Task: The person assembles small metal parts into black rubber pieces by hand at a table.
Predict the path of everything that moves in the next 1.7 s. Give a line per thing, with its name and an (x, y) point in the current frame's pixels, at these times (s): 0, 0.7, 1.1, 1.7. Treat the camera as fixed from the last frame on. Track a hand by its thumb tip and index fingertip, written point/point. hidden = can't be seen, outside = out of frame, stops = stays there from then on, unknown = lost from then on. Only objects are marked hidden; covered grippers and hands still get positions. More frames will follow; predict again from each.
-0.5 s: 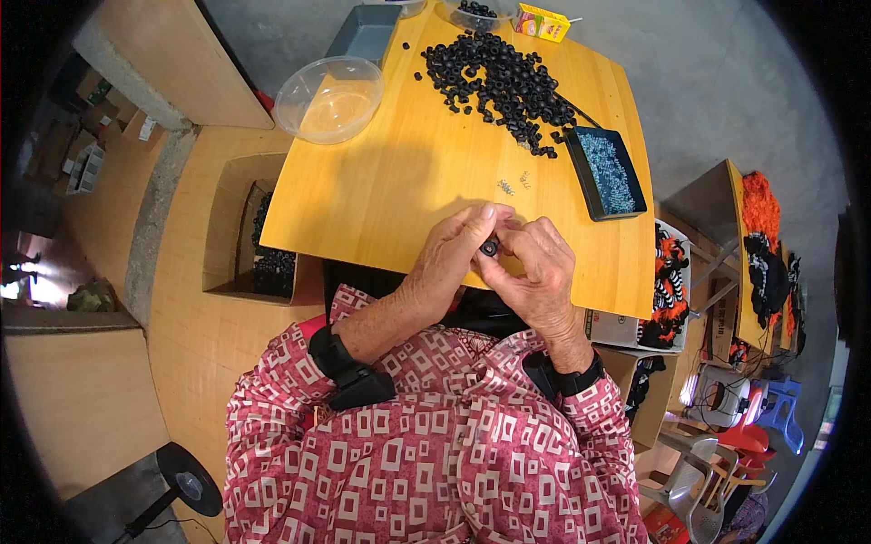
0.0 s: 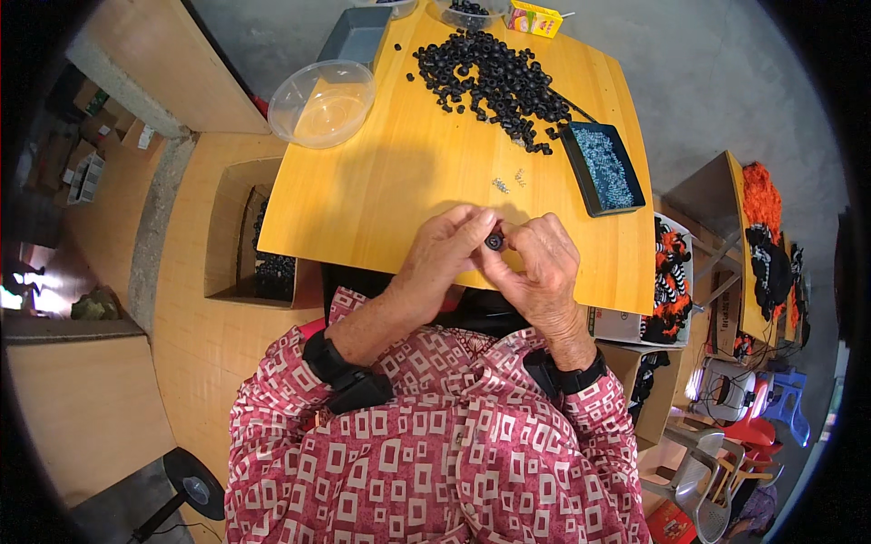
small black rubber piece: (495, 241) (498, 244) (491, 250) (485, 256)
left hand: (487, 217)/(504, 222) (494, 232)/(499, 241) (488, 215)/(503, 225) (485, 194)/(530, 218)

